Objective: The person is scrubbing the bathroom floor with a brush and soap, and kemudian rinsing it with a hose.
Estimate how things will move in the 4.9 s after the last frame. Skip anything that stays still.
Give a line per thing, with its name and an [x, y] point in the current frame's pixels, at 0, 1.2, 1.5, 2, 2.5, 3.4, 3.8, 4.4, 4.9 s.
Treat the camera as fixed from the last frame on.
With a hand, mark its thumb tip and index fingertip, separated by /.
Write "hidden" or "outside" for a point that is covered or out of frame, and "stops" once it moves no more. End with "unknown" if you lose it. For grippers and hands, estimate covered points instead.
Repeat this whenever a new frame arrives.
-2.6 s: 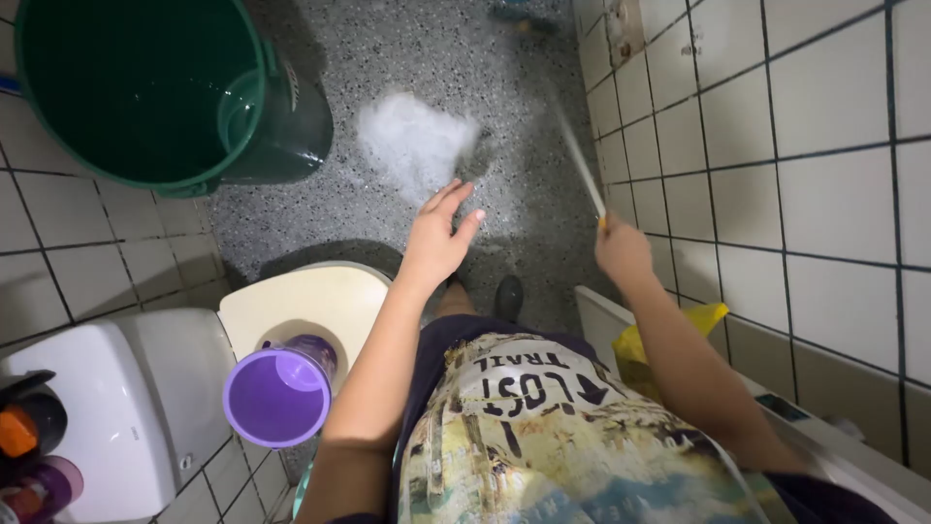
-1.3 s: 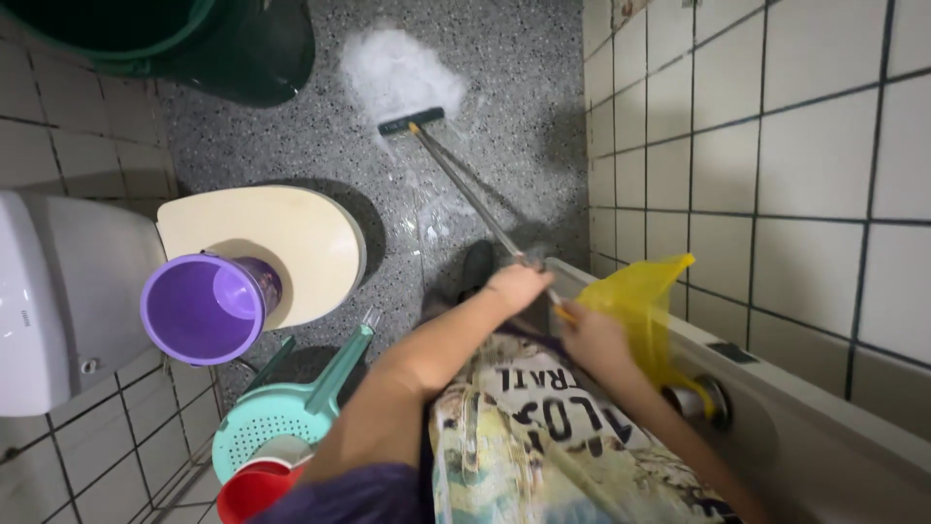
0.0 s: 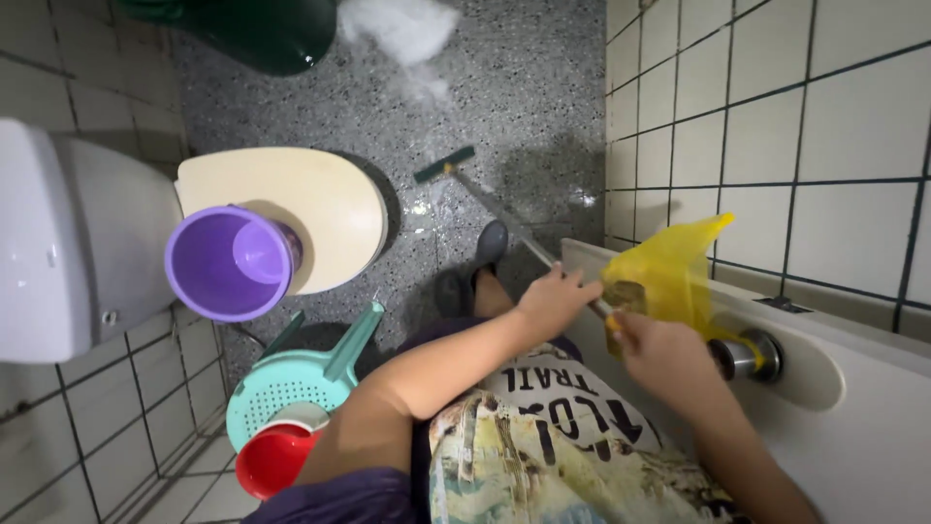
long-handled green floor brush with yellow grip: [512, 226] [443, 181] [462, 240] [407, 204] [308, 174] outside outside outside [299, 29]
left hand: [567, 307]/[599, 286] [500, 257]/[507, 248] [531, 306]/[551, 287] [482, 255]/[493, 243] [392, 184]/[393, 166] outside outside outside [397, 13]/[402, 1]
right hand: [617, 332]/[618, 319] [509, 291]/[512, 282] [572, 348]/[573, 329] [503, 300]/[506, 290] [417, 200]/[412, 184] outside outside outside outside

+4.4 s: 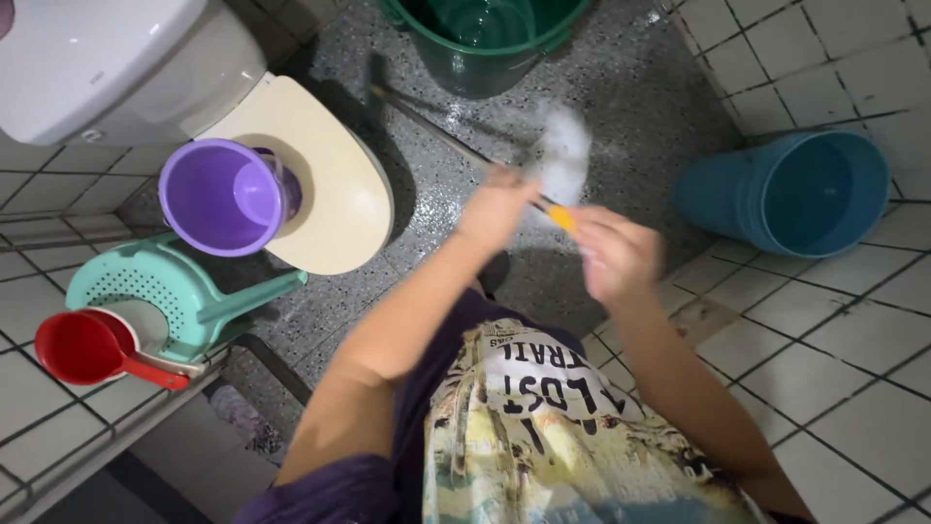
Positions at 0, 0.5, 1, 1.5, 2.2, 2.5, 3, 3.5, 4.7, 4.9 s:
long-handled green floor brush with yellow grip: [458, 146] [451, 146] [621, 216] [603, 172] [555, 220] [529, 218] [685, 206] [473, 356] [499, 358] [576, 278]
left hand: [523, 202]/[537, 189] [518, 204]/[529, 201] [660, 308]/[700, 309] [602, 255]/[615, 251] [592, 285]/[619, 278] [575, 258]/[587, 235] [772, 216]/[791, 194] [523, 334]/[520, 321] [565, 306]/[568, 307] [669, 238]/[671, 223]
right hand: [590, 231]/[583, 219] [568, 239]/[562, 221] [777, 407]/[754, 429] [625, 297]/[615, 296] [730, 364]/[694, 371] [681, 253]/[677, 270] outside [567, 322]/[551, 321] [619, 317]/[615, 319] [774, 219]/[762, 235]

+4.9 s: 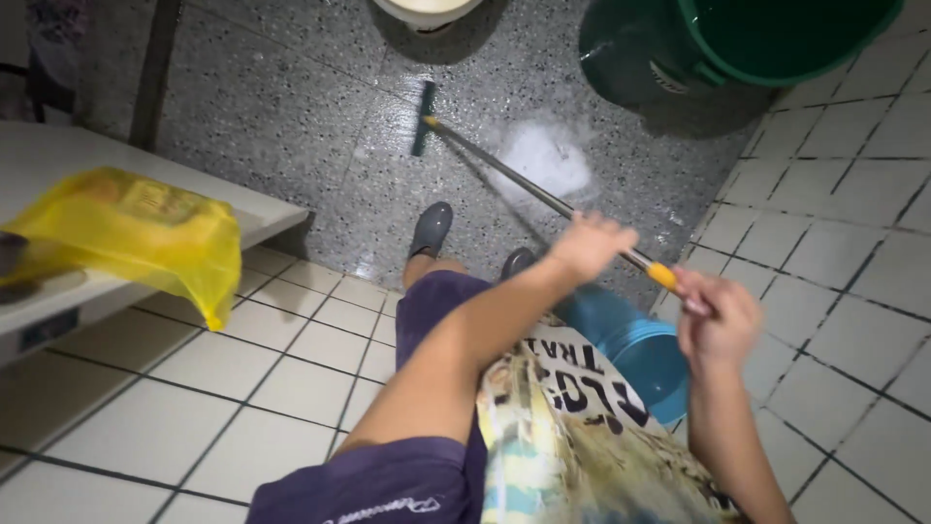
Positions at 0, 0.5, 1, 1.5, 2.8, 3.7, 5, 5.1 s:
long-handled green floor brush with yellow grip: [531, 188] [412, 154] [602, 211] [495, 262] [603, 193] [643, 197] [644, 220] [611, 212]
left hand: [610, 245]/[622, 239] [477, 203]/[485, 192] [672, 256]/[687, 246] [545, 268]/[553, 256] [669, 254]/[681, 249] [675, 268]/[685, 268] [682, 273]/[696, 265] [658, 264]/[670, 256]
right hand: [701, 284]/[683, 284] [535, 234]/[531, 249] [780, 316]/[776, 343] [622, 282]/[622, 297] [764, 290]/[752, 293] [750, 328]/[738, 319] [793, 330]/[779, 351] [771, 320]/[754, 330]

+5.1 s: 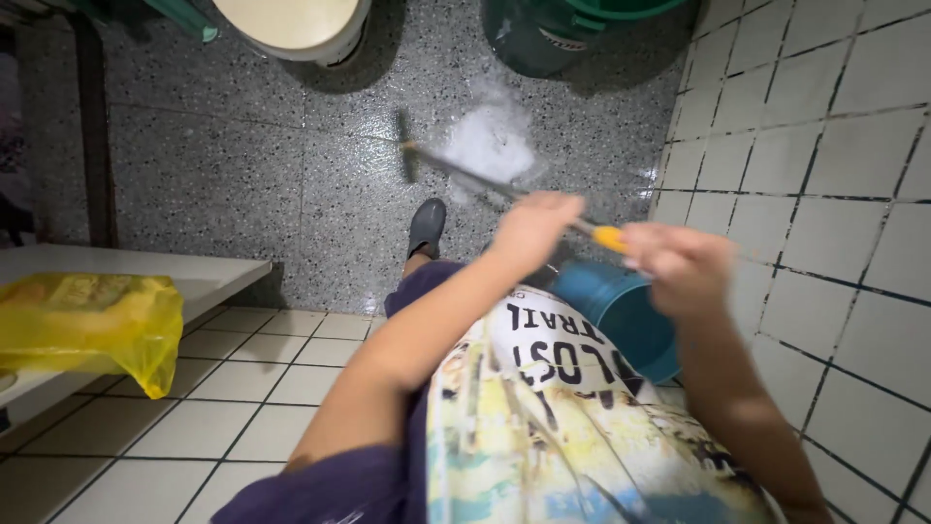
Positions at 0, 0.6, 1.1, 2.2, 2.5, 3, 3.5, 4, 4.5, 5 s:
long-handled green floor brush with yellow grip: [492, 185] [482, 204] [521, 214] [216, 82] [362, 126] [412, 62] [494, 161] [509, 118] [500, 180] [473, 262]
left hand: [562, 222]/[572, 210] [554, 223]/[566, 212] [604, 233]/[616, 206] [323, 139]/[335, 130] [441, 190]/[464, 182] [468, 152]/[478, 151] [519, 248]/[536, 249] [493, 208]/[512, 212] [475, 275]/[492, 290] [423, 298]/[436, 301]
right hand: [654, 247]/[644, 261] [639, 229]/[624, 227] [717, 256]/[721, 275] [352, 138]/[344, 134] [509, 212]/[507, 234] [496, 187]/[494, 174] [556, 307]/[546, 301] [497, 240]/[488, 243] [466, 335]/[485, 313] [409, 244]/[404, 258]

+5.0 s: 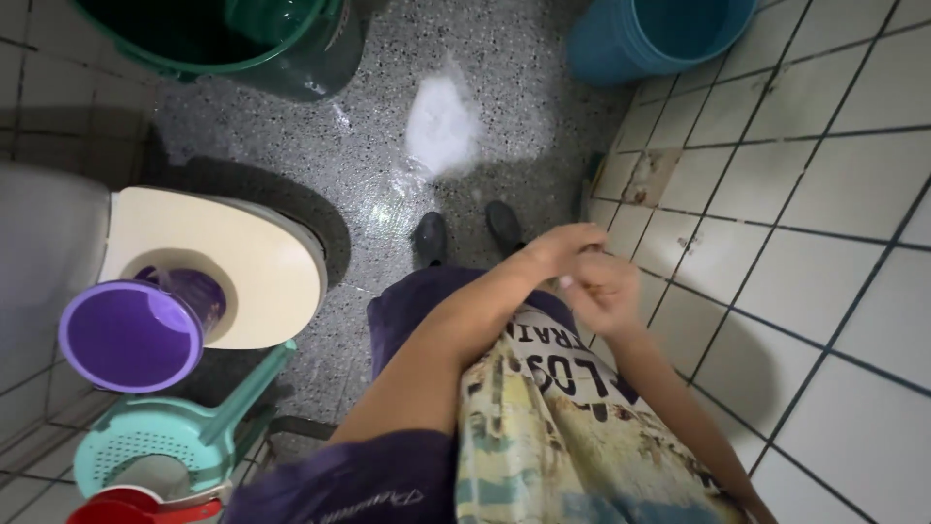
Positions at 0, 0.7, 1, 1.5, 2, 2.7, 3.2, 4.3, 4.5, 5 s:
long-handled green floor brush with yellow grip: [586, 211] [514, 110] [532, 56] [528, 94] outside [544, 40] [596, 52] [576, 49] [570, 47] [561, 69]
left hand: [595, 260]/[602, 248] [535, 178]/[546, 171] [548, 123]/[552, 108] [564, 151]/[569, 133] [584, 27]/[589, 10] [589, 68]/[584, 38] outside [638, 20]/outside [644, 27]/outside [598, 101]/[621, 35]
right hand: [568, 282]/[579, 290] [542, 268]/[574, 274] [530, 156]/[551, 176] [580, 176]/[611, 198] [593, 18]/[608, 41] [604, 17]/[609, 42] outside outside/[632, 6] outside/[634, 14] [626, 34]/[621, 72]

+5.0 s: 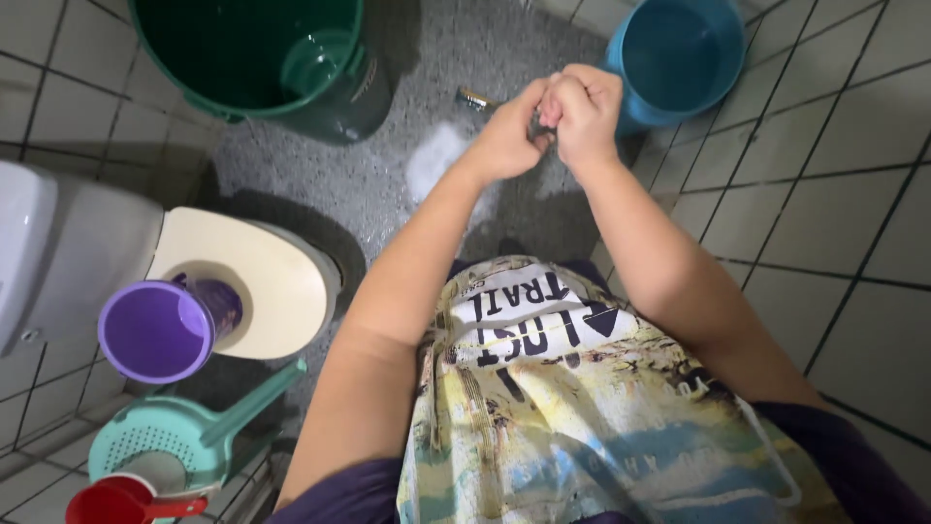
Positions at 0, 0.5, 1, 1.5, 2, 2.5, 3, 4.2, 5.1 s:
long-handled green floor brush with yellow grip: [509, 112] [534, 126] [548, 205] [467, 175] [545, 265] [471, 231] [395, 317] [218, 450] outside
left hand: [547, 140]/[557, 86] [586, 152]/[599, 129] [548, 227]/[567, 221] [488, 202]/[504, 198] [554, 261]/[565, 263] [476, 225]/[485, 216] [443, 289]/[436, 273] [208, 439]/[198, 419] outside
right hand: [556, 85]/[554, 114] [630, 104]/[630, 138] [527, 193]/[527, 204] [495, 167]/[487, 176] [528, 244]/[534, 271] [475, 195]/[475, 232] [442, 281]/[439, 296] [144, 473]/[173, 457] outside/[73, 520]

